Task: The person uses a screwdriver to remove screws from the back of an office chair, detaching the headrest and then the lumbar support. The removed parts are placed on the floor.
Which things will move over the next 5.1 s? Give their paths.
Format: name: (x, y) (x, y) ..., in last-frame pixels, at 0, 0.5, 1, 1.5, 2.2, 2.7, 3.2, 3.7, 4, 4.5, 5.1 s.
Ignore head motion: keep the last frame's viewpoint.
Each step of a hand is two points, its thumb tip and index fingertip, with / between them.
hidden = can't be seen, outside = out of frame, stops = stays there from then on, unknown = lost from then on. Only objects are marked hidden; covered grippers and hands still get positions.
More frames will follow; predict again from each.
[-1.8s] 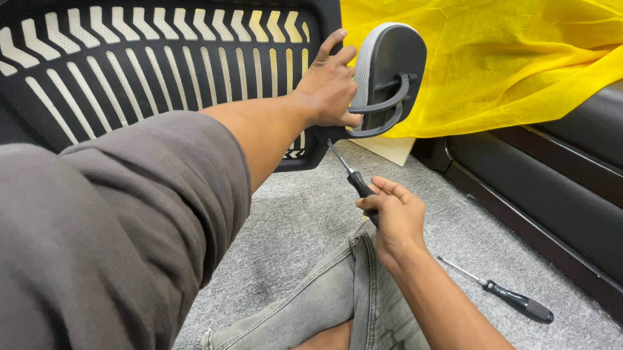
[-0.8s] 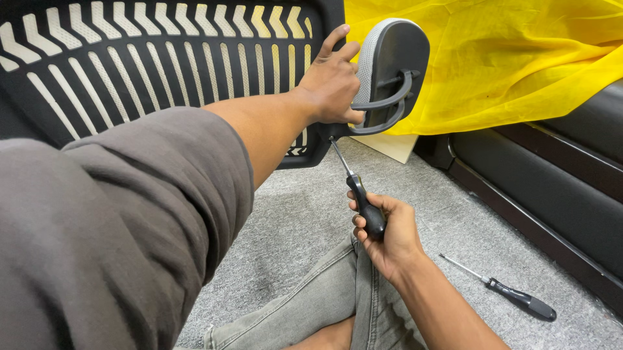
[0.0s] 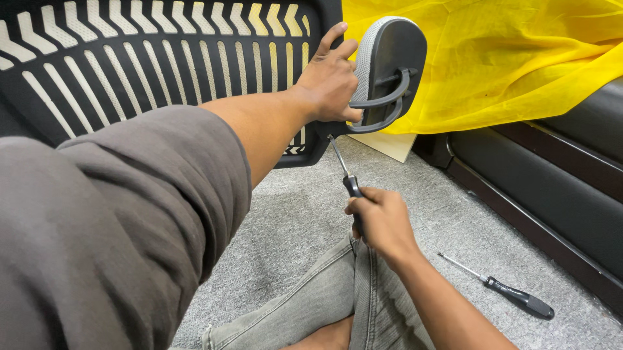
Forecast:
right hand: (355, 203)/(349, 211) (367, 193)/(355, 196) (352, 203)/(361, 184) (363, 195)/(357, 179) (354, 207)/(359, 183) (359, 191)/(351, 188) (350, 209)/(350, 179) (364, 191)/(354, 190) (355, 199)/(360, 186) (359, 181)/(350, 184) (349, 197)/(343, 178)

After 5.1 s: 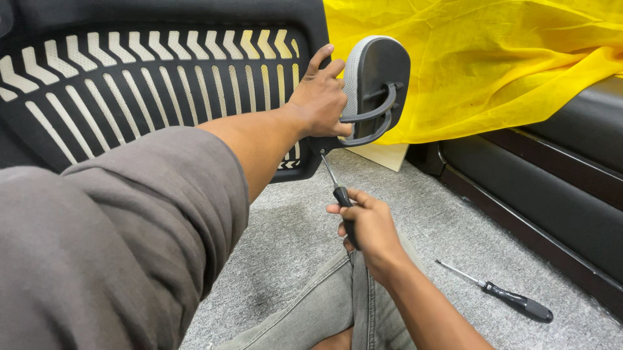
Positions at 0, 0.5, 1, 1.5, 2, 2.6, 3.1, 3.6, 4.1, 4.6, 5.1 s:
right hand: (344, 209)/(337, 191) (365, 204)/(350, 198) (365, 204)/(352, 202) (362, 208)/(348, 198) (359, 208)/(346, 195) (346, 207)/(340, 199) (342, 216)/(346, 208) (345, 215)/(339, 201) (345, 214)/(340, 197) (349, 218)/(348, 196) (356, 221)/(356, 199)

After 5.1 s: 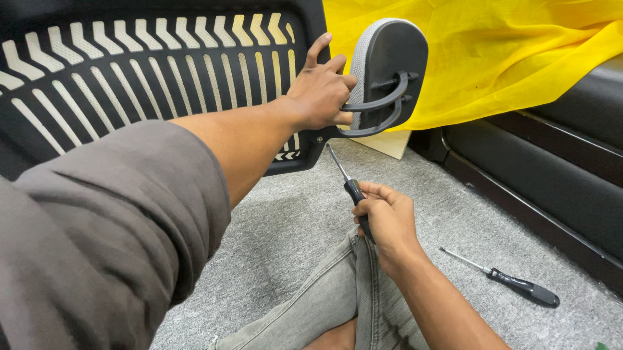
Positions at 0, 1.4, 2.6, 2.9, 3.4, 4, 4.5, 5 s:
black-handled flathead screwdriver: (354, 191) (397, 217) (368, 177) (342, 171) (327, 180) (403, 165) (457, 222) (448, 234)
grey mesh headrest with black bracket: (387, 77) (365, 180) (341, 187) (344, 183) (346, 177) (350, 188) (354, 189) (357, 186)
small metal screw: (319, 139) (316, 186) (320, 190) (320, 191) (346, 187) (379, 180) (434, 228) hidden
left hand: (350, 118)/(330, 105) (349, 164)/(330, 152) (310, 174)/(322, 181) (312, 174)/(322, 184) (313, 178)/(317, 192) (311, 177)/(317, 192) (321, 183)/(325, 187) (332, 180)/(338, 182)
right hand: (358, 210)/(357, 188) (420, 236)/(405, 215) (372, 183)/(360, 194) (336, 197)/(341, 191) (323, 202)/(330, 193) (389, 185)/(392, 178) (443, 233)/(446, 239) (432, 243)/(443, 257)

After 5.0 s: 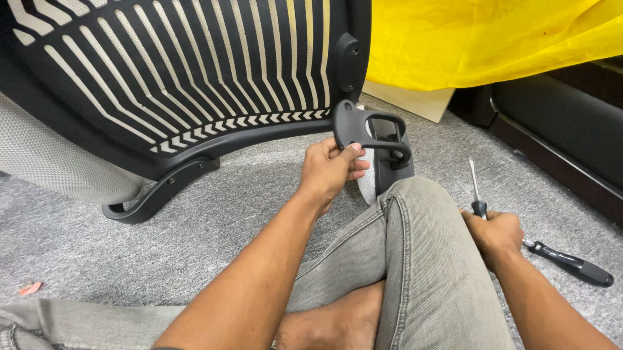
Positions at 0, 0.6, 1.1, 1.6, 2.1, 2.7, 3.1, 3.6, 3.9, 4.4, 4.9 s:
black-handled flathead screwdriver: (479, 206) (478, 148) (521, 139) outside outside outside outside (618, 204) (602, 194) (489, 154) (363, 143)
grey mesh headrest with black bracket: (383, 151) (426, 139) (466, 89) (573, 70) (575, 111) outside outside outside outside (579, 164) (579, 164)
left hand: (355, 144)/(361, 147) (402, 161)/(407, 156) (421, 185)/(440, 163) (510, 205)/(496, 193) (533, 211)/(532, 203) (568, 227)/(559, 191) (561, 248)/(551, 221) (551, 241)/(542, 222) (493, 183)/(490, 170) (384, 175)/(384, 164) (290, 189)/(286, 178)
right hand: (460, 216)/(470, 231) (457, 130)/(454, 152) (496, 131)/(488, 138) (566, 149)/(569, 145) outside outside outside (579, 199)/(580, 204) (566, 201)/(601, 206) (473, 169)/(494, 162) (352, 160)/(354, 154)

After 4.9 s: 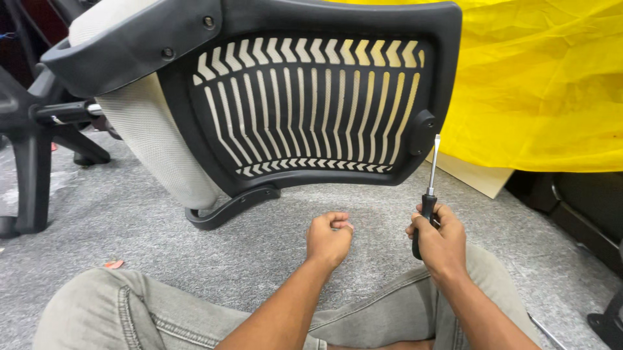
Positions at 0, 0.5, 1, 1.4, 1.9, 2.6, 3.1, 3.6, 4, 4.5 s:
black-handled flathead screwdriver: (428, 200) (380, 186) (356, 170) (335, 165) (329, 160) (318, 135) (281, 108) (290, 109) (283, 112) (269, 116)
black office chair with slotted back and grey seat: (229, 115) (229, 115) (229, 115) (234, 117) (243, 119) (259, 124) (251, 121) (238, 119) (238, 118) (233, 109)
left hand: (349, 227)/(346, 216) (229, 175)/(178, 186) (198, 139)/(121, 142) (190, 141)/(171, 142) (198, 149)/(169, 163) (204, 149)/(186, 155) (208, 141)/(177, 143) (184, 41)/outside (204, 46)/outside (230, 73)/(193, 36)
right hand: (415, 213)/(417, 208) (373, 196)/(370, 198) (351, 181)/(350, 188) (330, 176)/(329, 183) (324, 170)/(323, 175) (310, 146)/(310, 153) (285, 131)/(290, 123) (294, 138)/(292, 129) (283, 139)/(282, 133) (281, 125)/(269, 130)

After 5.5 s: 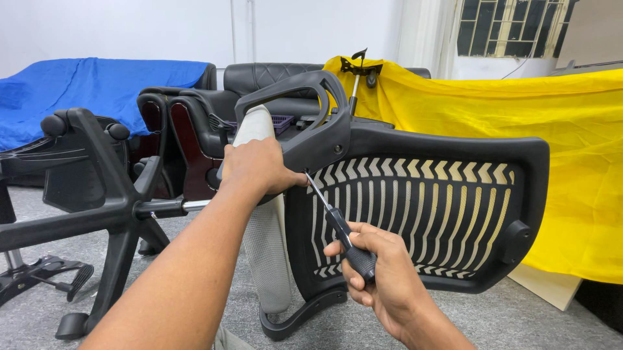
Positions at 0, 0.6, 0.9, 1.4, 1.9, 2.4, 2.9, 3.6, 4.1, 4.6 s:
black-handled flathead screwdriver: (336, 220) (334, 210) (336, 207) (339, 205) (332, 210) (329, 203) (328, 206) (334, 204) (326, 210) (334, 202)
right hand: (357, 234)/(332, 240) (350, 215)/(331, 243) (341, 220)/(349, 241) (358, 207)/(344, 235) (347, 213)/(335, 241) (339, 207)/(334, 241) (332, 221)/(337, 234) (342, 223)/(340, 202) (325, 237)/(320, 231) (345, 208)/(333, 202)

